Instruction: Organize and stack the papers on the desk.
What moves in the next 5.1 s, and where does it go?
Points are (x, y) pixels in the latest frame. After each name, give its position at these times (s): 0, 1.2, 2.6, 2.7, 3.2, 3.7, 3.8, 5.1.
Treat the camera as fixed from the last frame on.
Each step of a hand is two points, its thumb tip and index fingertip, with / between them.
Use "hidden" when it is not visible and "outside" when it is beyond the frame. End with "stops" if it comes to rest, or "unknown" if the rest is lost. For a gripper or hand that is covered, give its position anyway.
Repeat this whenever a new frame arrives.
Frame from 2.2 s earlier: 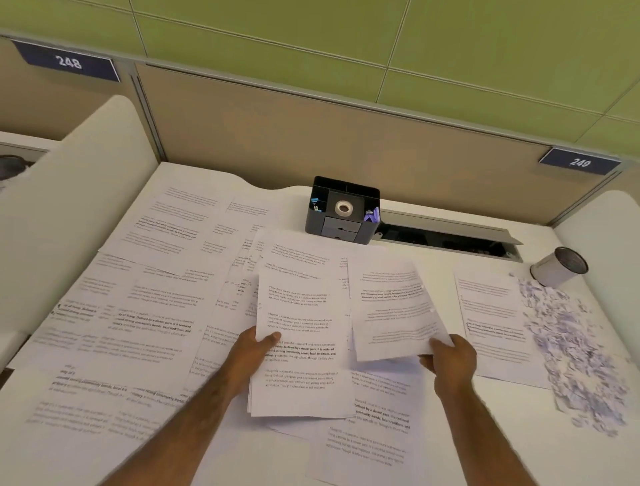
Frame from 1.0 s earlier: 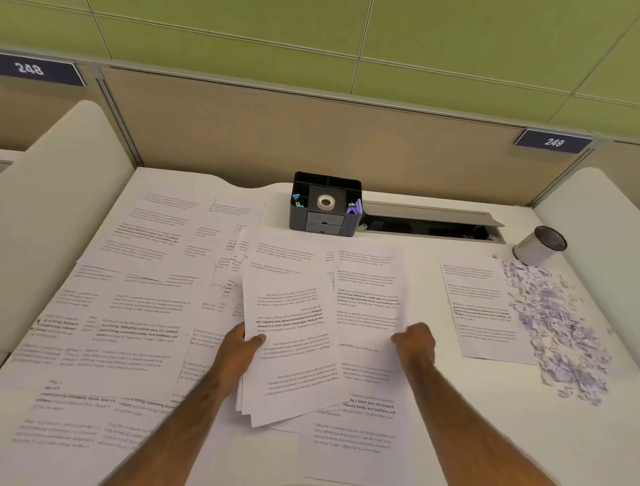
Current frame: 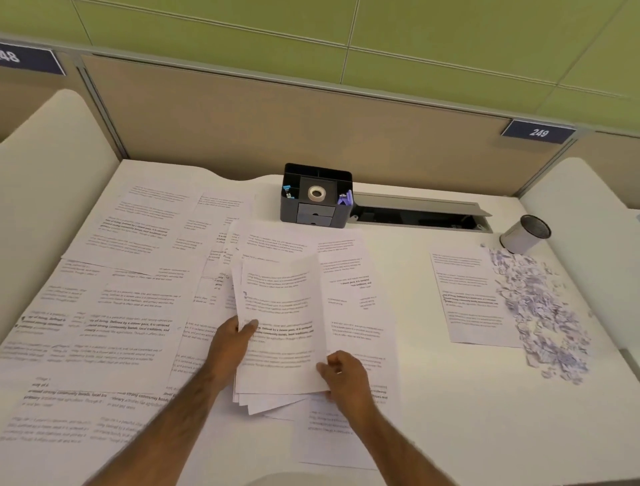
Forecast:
stack of printed papers: (280, 339) (276, 344) (320, 338) (334, 334) (395, 341) (411, 331) (412, 330) (423, 331)
printed paper sheet: (342, 411) (374, 336) (352, 347) (380, 343) (501, 349) (521, 336) (520, 334) hidden
printed paper sheet: (473, 299) (473, 299) (473, 299) (473, 299) (456, 295) (469, 271) (460, 274) (409, 328)
left hand: (256, 316)/(261, 316) (241, 336)/(247, 332) (285, 334)/(286, 325) (298, 333)/(298, 324) (367, 338)/(365, 328) (385, 331)/(382, 321) (386, 329)/(382, 319) (408, 334)/(404, 320)
right hand: (322, 365)/(326, 370) (425, 336)/(421, 336) (423, 336)/(432, 323) (446, 340)/(462, 320) (483, 354)/(476, 340) (487, 331)/(494, 302) (482, 331)/(482, 302) (454, 345)/(441, 328)

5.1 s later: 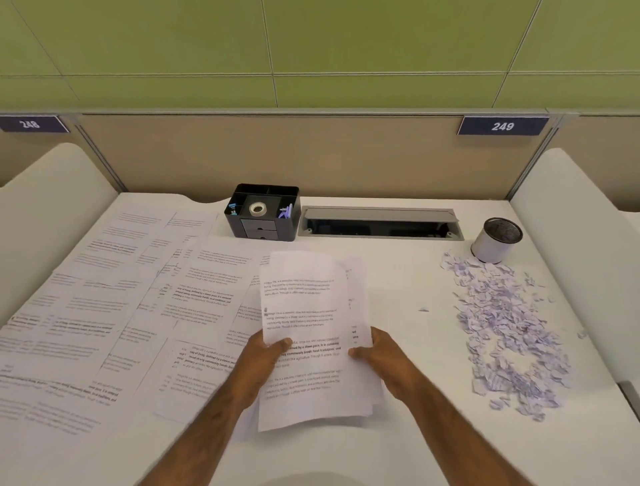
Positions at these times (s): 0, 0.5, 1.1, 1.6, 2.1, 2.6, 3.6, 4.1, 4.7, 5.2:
stack of printed papers: (316, 339) (326, 312) (324, 321) (330, 320) (326, 322) (306, 328) (136, 346) (141, 342) (147, 343) (157, 356)
left hand: (293, 341)/(294, 326) (301, 326)/(293, 308) (299, 328)/(293, 313) (304, 325)/(299, 314) (299, 333)/(295, 327) (269, 323)/(271, 318) (36, 345)/(9, 341) (49, 342)/(16, 338) (27, 331)/(36, 328) (43, 330)/(48, 327)
right hand: (352, 356)/(343, 338) (359, 330)/(369, 299) (368, 338)/(360, 315) (371, 342)/(362, 319) (366, 349)/(360, 327) (348, 347)/(342, 348) (164, 359)/(161, 357) (166, 358)/(163, 355) (172, 361)/(168, 357) (185, 370)/(182, 366)

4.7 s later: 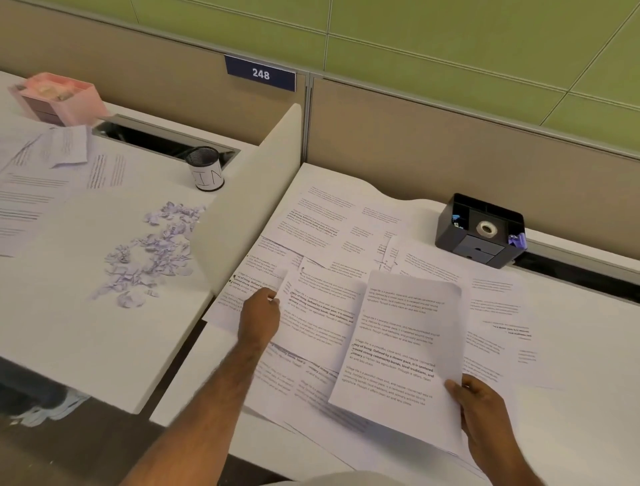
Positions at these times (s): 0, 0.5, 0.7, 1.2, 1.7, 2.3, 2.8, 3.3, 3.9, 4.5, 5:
stack of printed papers: (404, 353) (405, 367) (410, 370) (410, 369) (436, 363) (452, 320) (424, 296) (404, 299) (422, 291) (405, 297) (414, 309)
few overlapping printed sheets: (318, 313) (322, 312) (310, 309) (304, 309) (364, 336) (396, 284) (406, 258) (399, 257) hidden hidden hidden
left hand: (273, 301)/(275, 299) (292, 306)/(288, 302) (282, 295)/(281, 291) (272, 298)/(273, 294) (337, 322)/(337, 314) (379, 313)/(381, 299) (382, 286)/(382, 272) (368, 279)/(369, 266) (391, 301)/(381, 278) (378, 300)/(365, 283) (377, 312)/(374, 299)
right hand: (448, 385)/(442, 379) (451, 395)/(445, 390) (453, 402)/(448, 397) (453, 401)/(447, 398) (441, 387)/(433, 379) (471, 330)/(450, 324) (474, 294)/(464, 296) (456, 291)/(454, 284) (439, 316)/(447, 288) (432, 323)/(430, 295) (440, 339)/(438, 310)

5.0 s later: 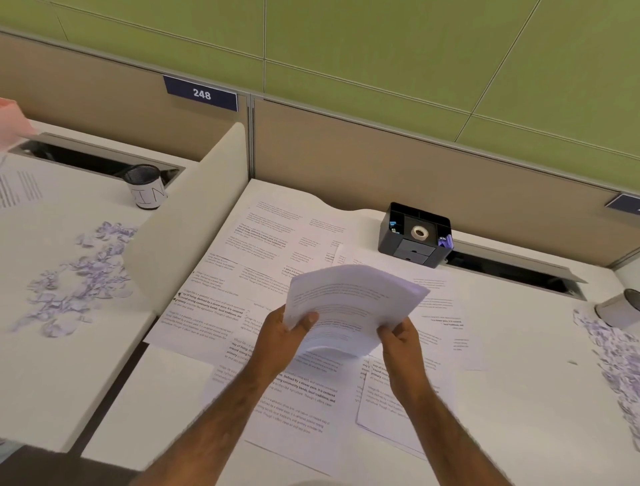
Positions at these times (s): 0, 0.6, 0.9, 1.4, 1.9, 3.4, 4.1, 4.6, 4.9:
stack of printed papers: (350, 309) (358, 339) (367, 359) (365, 358) (359, 353) (362, 354) (377, 361) (396, 362) (401, 353)
pair of printed sheets: (208, 309) (208, 309) (208, 309) (208, 309) (221, 337) (243, 353) (267, 367) (238, 380) (303, 345)
left hand: (316, 314)/(313, 302) (277, 346)/(247, 324) (269, 362)/(224, 329) (255, 349)/(224, 329) (237, 340)/(187, 326) (226, 365)/(230, 363) (214, 395)/(221, 392) (123, 415)/(113, 413) (190, 394)/(185, 385)
right hand: (375, 334)/(372, 307) (392, 353)/(387, 340) (400, 376)/(395, 362) (399, 371)/(395, 358) (391, 366)/(388, 354) (393, 367)/(390, 355) (411, 370)/(405, 363) (430, 375)/(424, 365) (435, 369)/(430, 354)

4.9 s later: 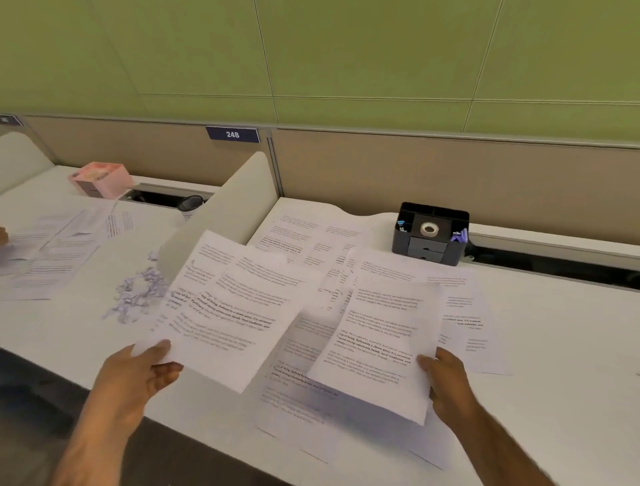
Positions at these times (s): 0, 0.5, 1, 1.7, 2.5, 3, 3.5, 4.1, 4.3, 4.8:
stack of printed papers: (384, 343) (424, 368) (397, 343) (396, 322) (358, 330) (334, 327) (325, 329) (330, 333) (335, 334) (356, 341)
pair of printed sheets: (232, 309) (372, 335) (371, 354) hidden hidden hidden hidden hidden hidden hidden
pair of printed sheets: (410, 429) (410, 429) (410, 429) (410, 429) (410, 429) (410, 429) (410, 429) (473, 318) (461, 335) (573, 308)
left hand: (169, 349)/(171, 344) (306, 341)/(297, 366) (347, 319)/(349, 315) (377, 319)/(367, 306) (336, 325)/(335, 323) (317, 322)/(317, 311) (309, 324)/(306, 311) (314, 325)/(312, 314) (317, 325)/(316, 315) (333, 322)/(332, 315)
right hand: (420, 361)/(415, 345) (419, 343)/(408, 333) (440, 300)/(414, 313) (430, 339)/(429, 306) (455, 342)/(448, 343) (435, 356)/(464, 349) (431, 354)/(465, 323) (452, 349)/(468, 327) (439, 361)/(445, 354) (575, 338)/(590, 363)

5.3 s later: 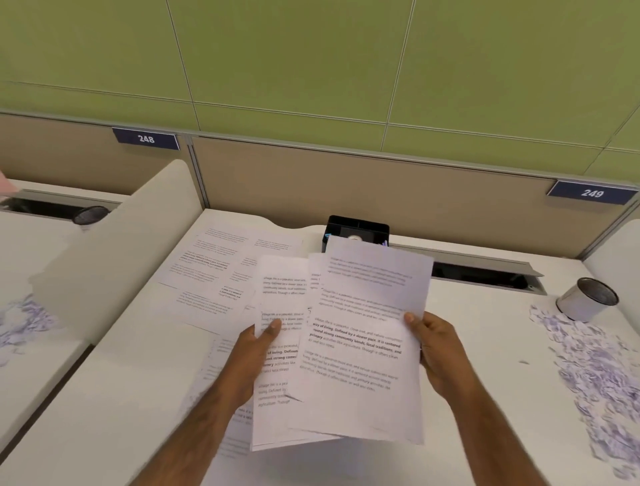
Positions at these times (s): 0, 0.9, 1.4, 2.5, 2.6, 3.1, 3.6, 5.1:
stack of printed papers: (295, 351) (338, 333) (340, 351) (345, 374) (346, 373) (355, 372) (356, 375) (336, 370)
printed paper sheet: (215, 406) (215, 406) (215, 406) (215, 406) (215, 406) (220, 424) (222, 449) (233, 423)
left hand: (281, 322)/(288, 324) (306, 337)/(303, 331) (311, 347)/(312, 340) (211, 394)/(170, 389) (210, 396)/(174, 391) (211, 397)/(195, 389) (196, 410)/(186, 414) (202, 375)/(208, 378)
right hand: (406, 316)/(395, 316) (370, 348)/(365, 331) (381, 375)/(367, 348) (384, 371)/(374, 362) (385, 371)/(375, 361) (393, 370)/(384, 361) (395, 375)/(385, 368) (351, 368)/(342, 357)

